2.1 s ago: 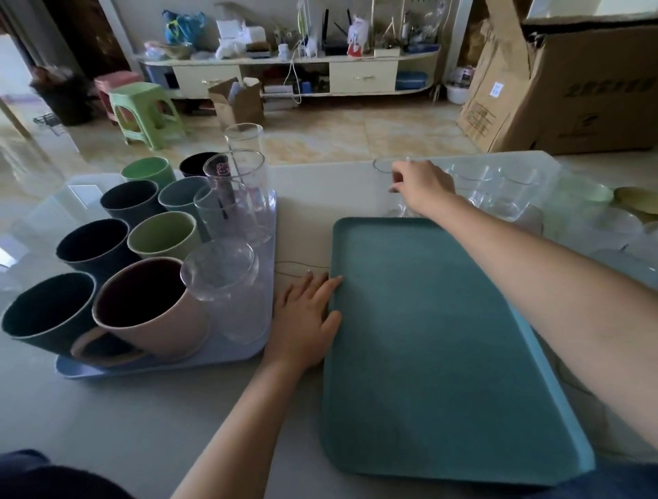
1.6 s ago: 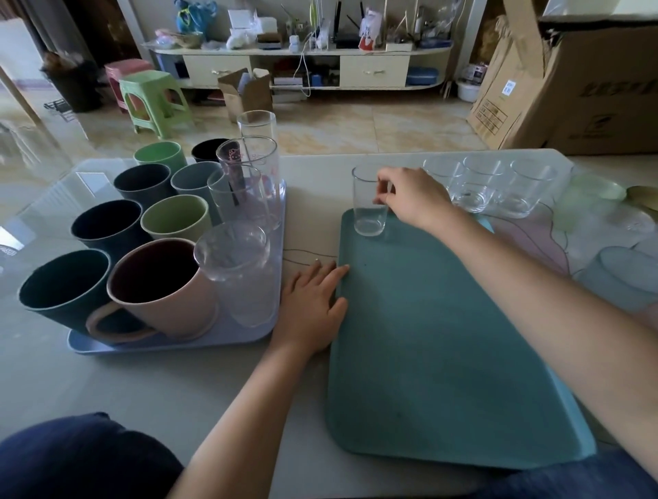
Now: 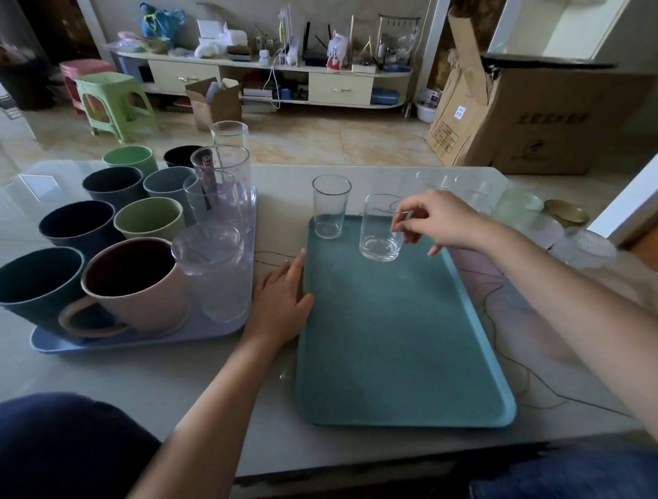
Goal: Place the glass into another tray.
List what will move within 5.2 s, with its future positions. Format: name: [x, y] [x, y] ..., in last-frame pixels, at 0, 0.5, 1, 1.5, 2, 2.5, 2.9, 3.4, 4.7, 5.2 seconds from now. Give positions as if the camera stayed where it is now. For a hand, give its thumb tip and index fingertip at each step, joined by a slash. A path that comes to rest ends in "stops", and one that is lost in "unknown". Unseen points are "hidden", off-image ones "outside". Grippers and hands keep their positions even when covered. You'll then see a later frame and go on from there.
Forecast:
clear glass tumbler: [382, 227] [328, 242] stops
clear glass tumbler: [436, 185] [436, 185] [436, 185] [419, 197] [399, 251] [332, 292] stops
clear glass tumbler: [471, 193] [471, 193] [471, 193] [471, 193] [471, 193] [471, 193] [471, 193] [472, 196] [357, 352] [337, 363]
left hand: [308, 294]/[306, 250] [306, 294]/[292, 244] [306, 289]/[302, 256] [304, 289]/[301, 254] [304, 287]/[302, 257] [302, 282]/[304, 264] [303, 281]/[306, 260] [302, 281]/[306, 258] [302, 281]/[310, 260] [301, 280]/[305, 257]
right hand: [400, 226]/[394, 231] [341, 247]/[340, 249] [405, 182]/[414, 163] [429, 191]/[424, 200] [417, 257]/[414, 262] [350, 300]/[349, 300] [418, 252]/[387, 211] [467, 197]/[472, 184] [389, 364]/[365, 360] [430, 329]/[411, 286]

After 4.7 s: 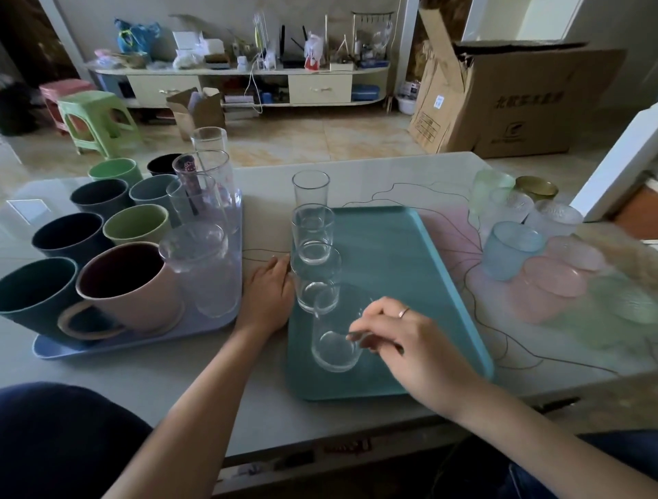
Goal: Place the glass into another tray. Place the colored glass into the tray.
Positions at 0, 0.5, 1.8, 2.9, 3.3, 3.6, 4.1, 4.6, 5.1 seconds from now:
clear glass tumbler: [340, 329] [323, 343] stops
light green textured glass: [489, 192] [489, 192] [497, 183] [377, 207] [374, 201] stops
blue textured glass: [510, 251] [510, 251] [510, 251] [510, 251] [513, 245] [483, 218] [374, 236] [376, 233] [378, 230]
pink textured glass: [544, 289] [544, 289] [544, 289] [544, 289] [544, 289] [544, 289] [544, 289] [544, 289] [523, 256]
left hand: [289, 272]/[295, 253] [288, 272]/[290, 250] [480, 187]/[482, 185] [377, 206]/[379, 188] [512, 261]/[532, 236] [484, 226]/[482, 225] [379, 245]/[376, 241] [482, 237]/[506, 222] [513, 247]/[511, 253]
right hand: [371, 338]/[348, 335] [405, 302]/[383, 263] [455, 303]/[444, 290] [442, 311]/[436, 312] [445, 311]/[435, 301] [446, 311]/[438, 299] [448, 319]/[439, 318] [448, 290]/[455, 286] [450, 307]/[453, 305]

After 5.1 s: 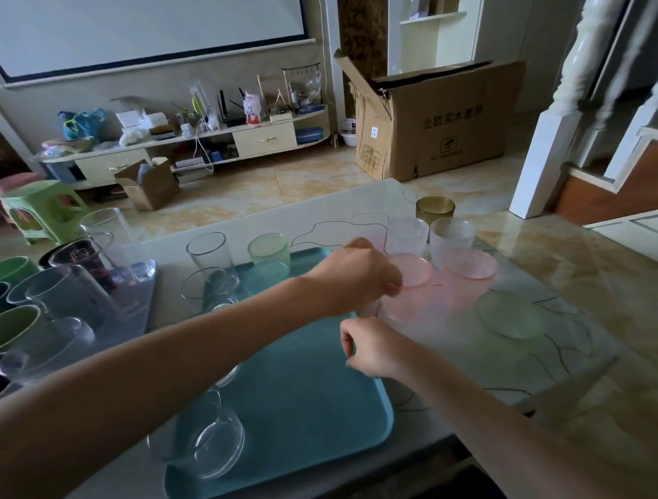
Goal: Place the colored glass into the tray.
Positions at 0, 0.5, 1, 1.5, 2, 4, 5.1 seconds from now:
pink textured glass: [405, 287] [285, 322] [276, 330] stops
frosted white textured glass: [406, 238] [406, 238] [406, 238] [408, 244] [314, 323] [269, 407] [269, 407]
amber textured glass: [435, 213] [435, 213] [435, 213] [435, 213] [435, 213] [391, 215] [314, 241]
left hand: [390, 280]/[394, 286] [272, 331]/[277, 329] [318, 261]/[340, 253] [405, 239]/[411, 248] [298, 335]/[306, 331] [384, 216]/[386, 214] [404, 233]/[421, 208]
right hand: [353, 352]/[349, 351] [355, 355]/[349, 357] [355, 362]/[349, 360] [353, 367]/[350, 353] [348, 374]/[348, 365] [350, 347]/[350, 341] [419, 251]/[416, 242]

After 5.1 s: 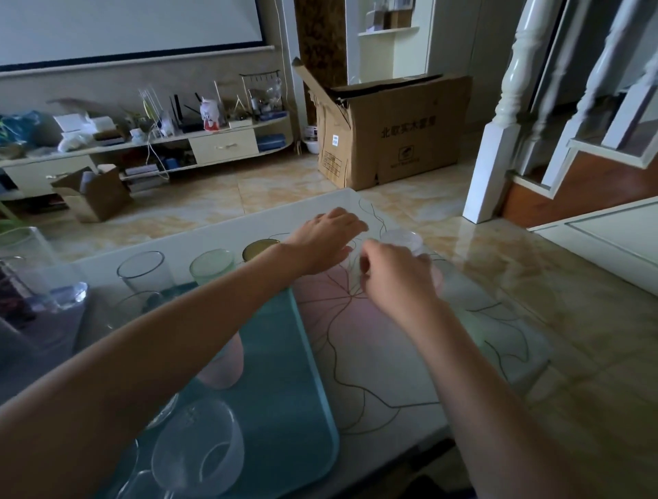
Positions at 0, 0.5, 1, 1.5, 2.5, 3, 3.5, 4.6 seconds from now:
frosted white textured glass: [402, 245] [379, 246] [277, 295] [245, 317] stops
pink textured glass: [430, 278] [408, 276] [367, 291] [333, 292] [287, 347] [311, 334] stops
green textured glass: [468, 334] [468, 334] [468, 334] [468, 334] [444, 363] [311, 398] [271, 449] [317, 414]
teal plastic tray: [221, 386] [221, 386] [221, 386] [221, 386] [221, 386] [221, 386] [221, 386] [257, 357]
left hand: [352, 247]/[368, 221] [369, 243]/[372, 242] [271, 296]/[271, 294] [299, 300]/[310, 245] [272, 356]/[274, 337] [78, 349]/[116, 315] [123, 422]/[130, 402] [174, 375]/[180, 338]
right hand: [364, 266]/[361, 258] [418, 286]/[400, 281] [383, 290]/[374, 295] [339, 301]/[339, 302] [418, 358]/[426, 348] [333, 380]/[317, 379] [281, 464]/[276, 443] [343, 399]/[347, 408]

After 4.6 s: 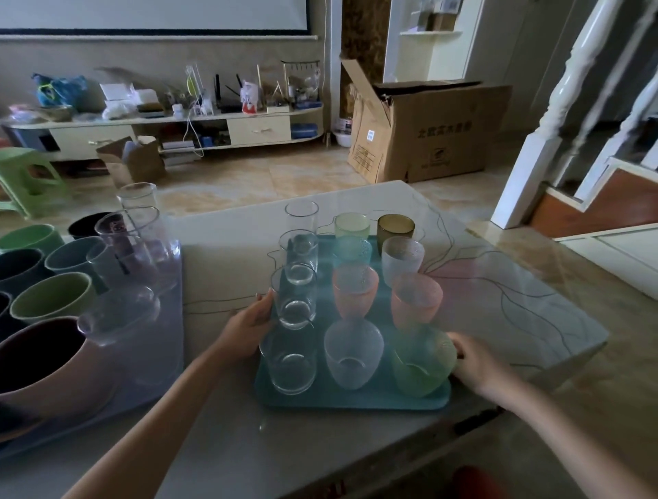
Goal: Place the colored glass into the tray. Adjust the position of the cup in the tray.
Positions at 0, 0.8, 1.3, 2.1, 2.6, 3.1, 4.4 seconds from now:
clear narrow glass: [302, 223] [302, 223] [302, 223] [302, 223] [302, 223] [302, 223] [316, 220]
clear glass tumbler: [299, 258] [299, 258] [314, 246] [315, 254] stops
clear glass tumbler: [289, 358] [289, 358] [289, 358] [289, 358] [300, 350] [302, 326] [299, 322]
frosted white textured glass: [354, 353] [354, 353] [354, 353] [354, 353] [354, 353] [354, 329] [352, 324]
amber textured glass: [395, 231] [395, 231] [378, 226] [390, 232] stops
frosted white textured glass: [402, 260] [402, 260] [385, 250] [395, 257] stops
green textured glass: [423, 360] [423, 360] [423, 360] [423, 360] [423, 360] [410, 339] [410, 338]
left hand: [276, 321]/[278, 292] [267, 214]/[282, 217] [287, 208]/[309, 208] [255, 239]/[277, 235] [341, 376]/[268, 315] [328, 353]/[288, 276] [290, 199]/[308, 207]
right hand: [428, 354]/[431, 362] [451, 219]/[431, 224] [422, 212]/[393, 218] [471, 253]/[437, 250] [370, 401]/[467, 368] [349, 351]/[447, 321] [420, 205]/[393, 214]

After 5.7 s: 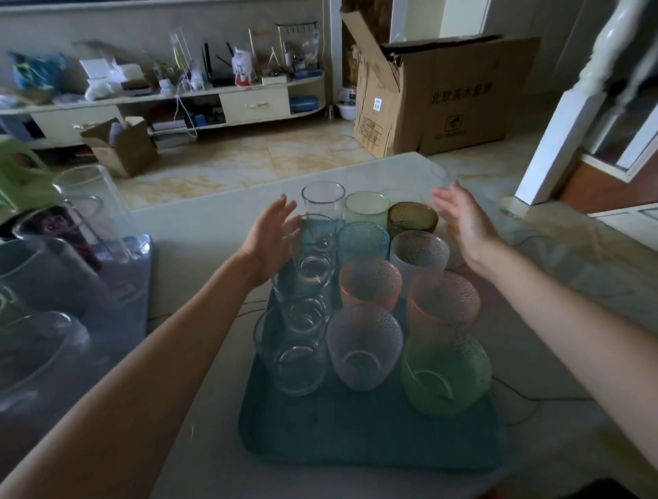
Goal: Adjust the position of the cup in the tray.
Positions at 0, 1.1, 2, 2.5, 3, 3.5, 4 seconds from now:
left hand: [287, 200]/[302, 204] [321, 193]/[310, 205] [304, 216]/[305, 193] [297, 229]/[280, 194] [287, 232]/[297, 236] [288, 233]/[292, 237] [283, 245]/[287, 258]
right hand: [449, 184]/[425, 191] [358, 210]/[353, 211] [424, 198]/[423, 210] [441, 188]/[454, 208] [359, 242]/[355, 241] [355, 250]/[346, 254] [429, 244]/[443, 259]

